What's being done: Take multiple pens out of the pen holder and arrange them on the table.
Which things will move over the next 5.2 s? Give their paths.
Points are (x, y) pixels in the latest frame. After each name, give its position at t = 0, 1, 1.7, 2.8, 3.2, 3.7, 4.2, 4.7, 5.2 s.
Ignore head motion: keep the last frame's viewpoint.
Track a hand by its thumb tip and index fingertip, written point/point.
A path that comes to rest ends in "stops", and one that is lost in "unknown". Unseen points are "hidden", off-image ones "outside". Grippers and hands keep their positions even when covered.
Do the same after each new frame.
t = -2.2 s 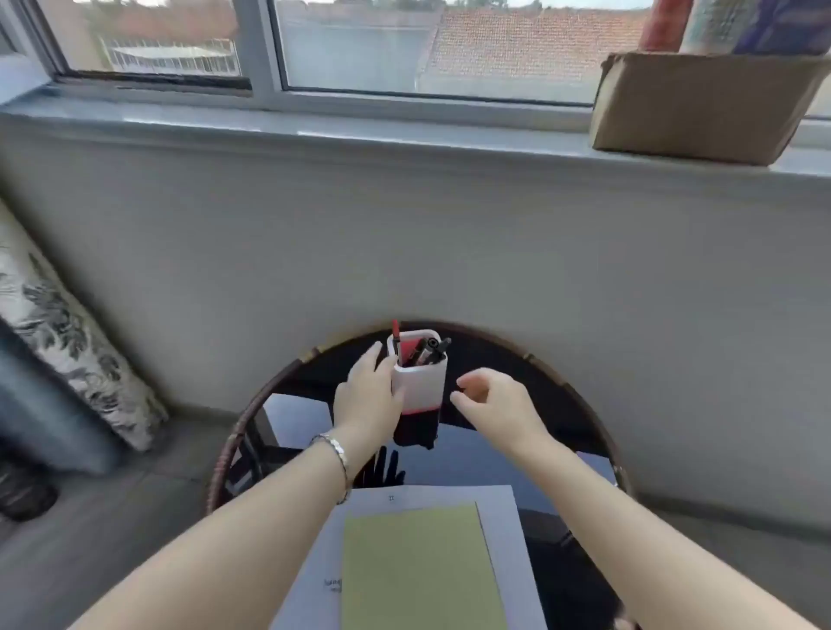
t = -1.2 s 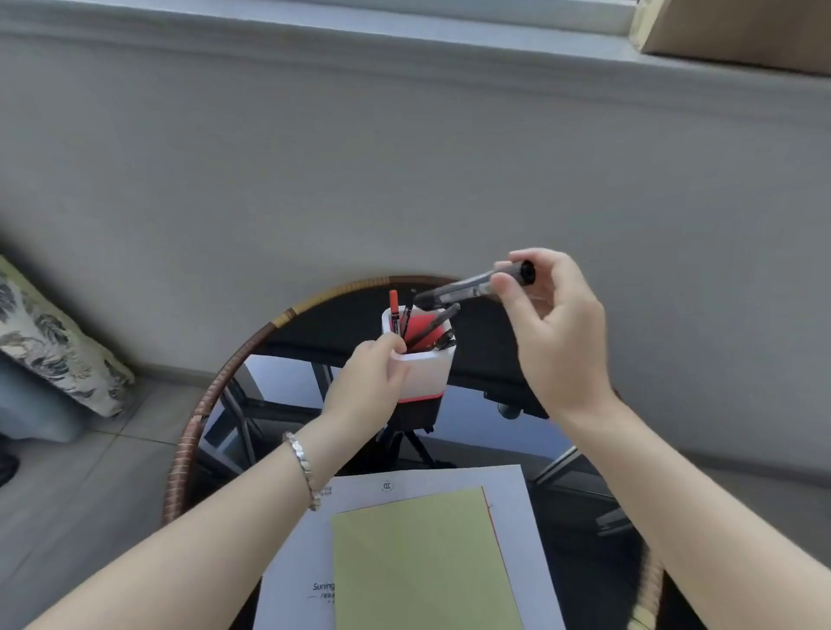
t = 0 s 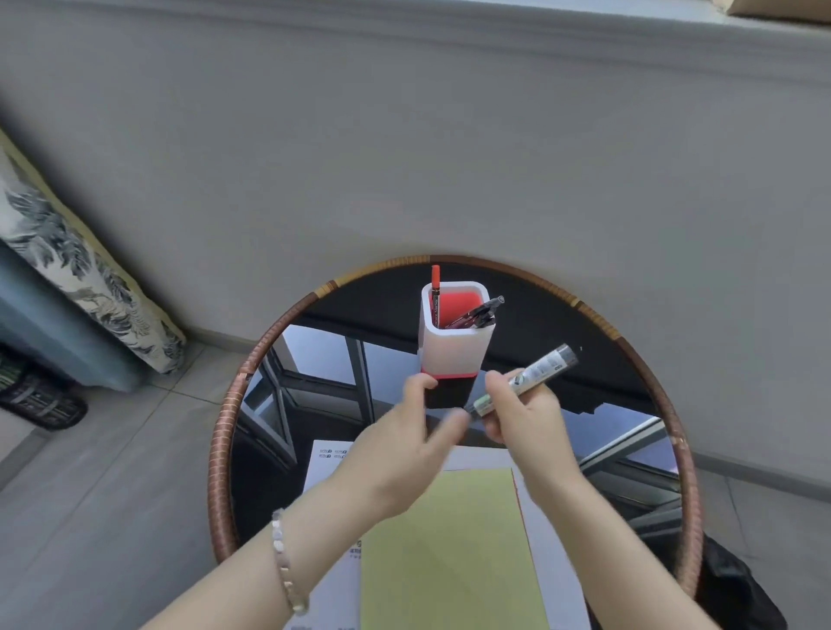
thick black marker with silver barrel: (519, 383) (391, 402) stops
thin black marker pen: hidden hidden (471, 312) (520, 367) (515, 370) (460, 429) (478, 432) stops
small black pen cap: hidden hidden hidden hidden (401, 392) (432, 405) (431, 422) stops
thin black marker pen: hidden hidden hidden hidden hidden hidden hidden (474, 309) (552, 361)
left hand: (462, 405)/(452, 379) (370, 400)/(356, 395) (385, 374)/(389, 351) (488, 392)/(514, 397) (398, 392)/(418, 387) (427, 391)/(425, 396) (423, 386)/(423, 378) (414, 380)/(426, 363) (492, 383)/(506, 374)
right hand: (482, 375)/(487, 398) (458, 358)/(465, 370) (485, 292)/(489, 297) (487, 356)/(477, 388) (497, 362)/(486, 375) (444, 416)/(468, 416) (489, 320)/(509, 312) (488, 297)/(485, 293) (516, 354)/(509, 357)

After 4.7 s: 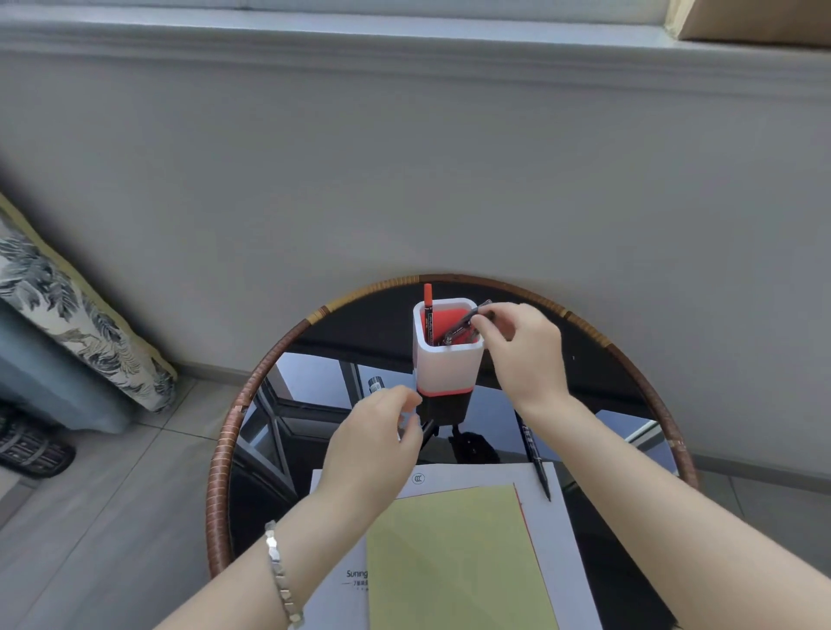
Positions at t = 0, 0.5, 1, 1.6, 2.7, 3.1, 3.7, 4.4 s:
thin black marker pen: (534, 452) (534, 452) (534, 452) (522, 456) (424, 416) stops
thin black marker pen: (465, 326) (555, 374) (522, 418) (414, 393) (467, 419) (513, 422) (521, 439) (487, 437)
left hand: (410, 401)/(422, 383) (488, 398)/(501, 388) (484, 439)/(477, 470) (384, 420)/(396, 447) (438, 446)/(448, 474) (491, 442)/(491, 471) (476, 506)/(465, 481) (470, 418)/(459, 419)
right hand: (478, 314)/(475, 309) (509, 368)/(502, 371) (481, 420)/(480, 448) (519, 449)/(519, 451) (437, 455)/(432, 441) (482, 429)/(469, 439) (511, 423)/(514, 443) (478, 419)/(491, 427)

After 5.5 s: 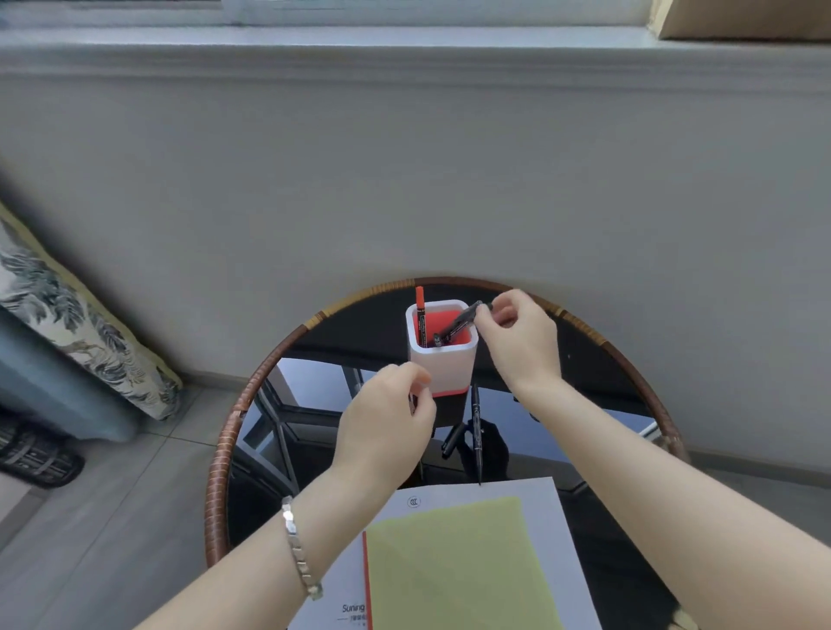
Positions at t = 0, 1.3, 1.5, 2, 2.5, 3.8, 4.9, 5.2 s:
thin black marker pen: (462, 322) (561, 388) (539, 429) (525, 438) (527, 448) stops
small black pen cap: hidden hidden (450, 431) (477, 441) (500, 449) stops
gray pen: hidden (460, 331) (460, 331) (460, 331) (460, 331) (560, 396) (571, 435) hidden
left hand: (422, 378)/(432, 365) (503, 411)/(503, 423) (456, 428)/(461, 414) (501, 430)/(502, 425) (446, 410)/(441, 402) (517, 426)/(499, 451) (541, 423)/(536, 410) (414, 379)/(420, 371)
right hand: (481, 302)/(484, 309) (539, 380)/(526, 394) (525, 416)/(529, 411) (526, 431)/(527, 427) (478, 333)/(489, 310) (524, 397)/(508, 418) (572, 416)/(568, 413) (437, 339)/(441, 322)

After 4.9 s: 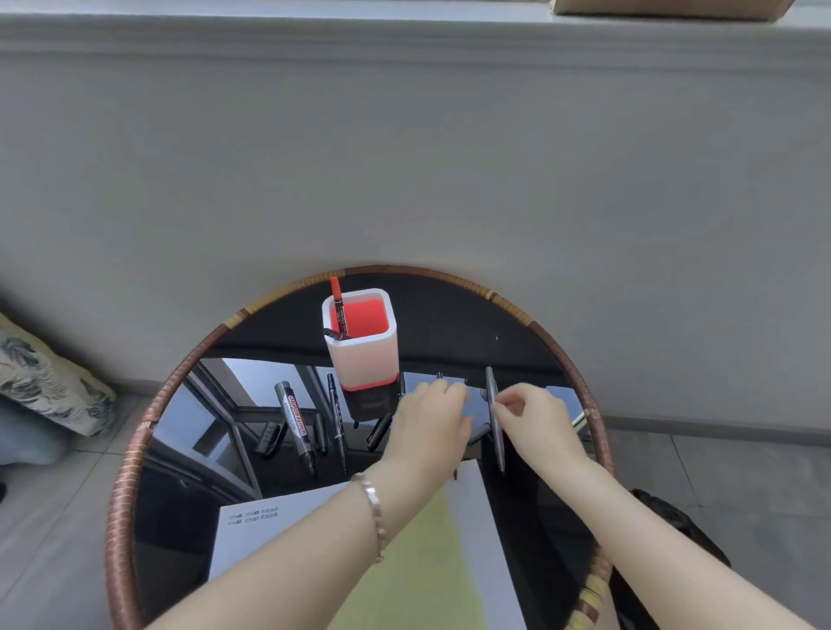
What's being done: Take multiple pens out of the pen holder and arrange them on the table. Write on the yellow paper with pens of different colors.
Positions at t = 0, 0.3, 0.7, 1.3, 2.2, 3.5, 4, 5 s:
thin black marker pen: (334, 334) (334, 334) (350, 325) (466, 366) (553, 424) hidden hidden (544, 435)
small black pen cap: hidden hidden hidden hidden (447, 425) hidden hidden (521, 449)
red marker pen: (339, 307) (339, 307) (339, 307) (339, 307) (339, 307) (338, 305) (341, 273) (385, 484)
left hand: (461, 408)/(458, 395) (322, 374)/(332, 366) (303, 381)/(312, 359) (423, 395)/(430, 383) (448, 420)/(455, 424) (289, 397)/(301, 393) (308, 382)/(296, 343) (344, 524)/(344, 522)
right hand: (494, 398)/(492, 395) (345, 331)/(353, 313) (347, 305)/(343, 300) (429, 386)/(421, 380) (543, 423)/(553, 427) (319, 292)/(341, 286) (338, 257)/(341, 253) (338, 479)/(357, 507)

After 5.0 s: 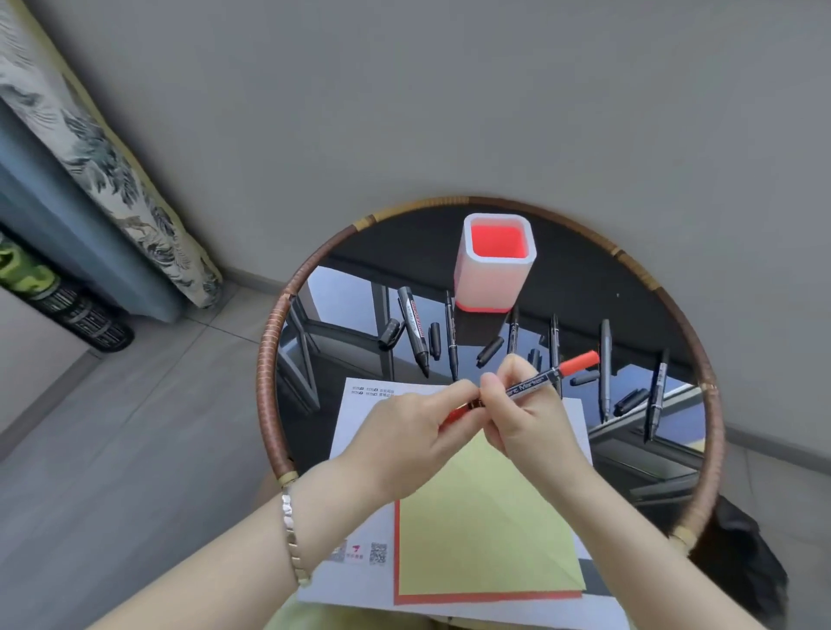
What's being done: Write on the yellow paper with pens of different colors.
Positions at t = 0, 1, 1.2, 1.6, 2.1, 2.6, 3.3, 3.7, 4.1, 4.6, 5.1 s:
red marker pen: (526, 384) (557, 475) (551, 485) (524, 486) (536, 484) (522, 408) (498, 401) stops
red pen cap: (454, 416) (321, 383) stops
yellow paper sheet: (483, 512) (481, 500) (485, 502) (493, 482) stops
red paper sheet: (487, 598) (489, 600) (490, 602) (487, 578) (482, 570) stops
left hand: (488, 405)/(484, 406) (430, 462)/(407, 421) (434, 452)/(401, 420) (448, 432)/(449, 422) (457, 487)/(456, 457) (464, 497)/(457, 459) (451, 508)/(450, 443) stops
right hand: (481, 371)/(503, 395) (506, 492)/(521, 440) (505, 503)/(518, 452) (482, 492)/(487, 451) (496, 475)/(489, 452) (465, 376)/(474, 398) (453, 380)/(459, 405) (455, 380)/(462, 404) (456, 386)/(464, 408) (451, 387)/(460, 408) (460, 392)/(469, 411)

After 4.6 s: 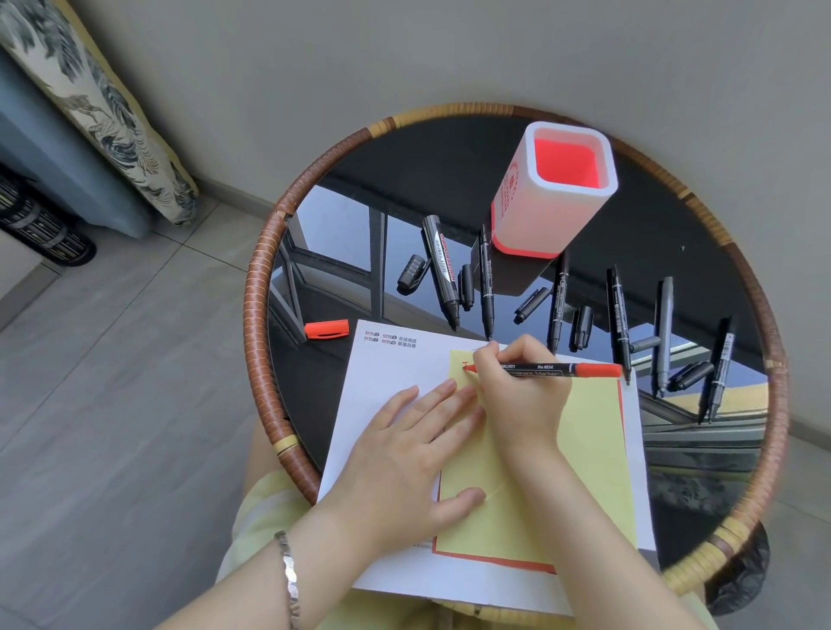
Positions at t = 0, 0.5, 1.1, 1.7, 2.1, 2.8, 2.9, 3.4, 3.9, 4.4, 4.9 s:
thick black marker with silver barrel: (441, 270) (441, 270) (441, 270) (441, 270) (436, 260) (725, 405) (707, 413) (619, 391) (601, 398) stops
red marker pen: (543, 370) (551, 373) (623, 318) (366, 284) (371, 290) stops
yellow paper sheet: (534, 459) (534, 459) (534, 459) (534, 459) (534, 459) (585, 482) stops
left hand: (482, 490)/(481, 405) (483, 488)/(480, 407) (458, 457)/(462, 429) (411, 439)/(413, 404) (409, 438)/(413, 417) (499, 446)/(498, 399) (507, 450)/(507, 398) (522, 481)/(521, 451) stops
right hand: (486, 345)/(502, 374) (499, 353)/(514, 378) (558, 313)/(546, 313) (360, 285)/(391, 285) (447, 276)/(455, 259) (673, 386)/(684, 399) (659, 392)/(661, 389) (564, 353)/(583, 381) (554, 364)/(572, 397) (558, 364)/(579, 401) (557, 369)/(578, 403)

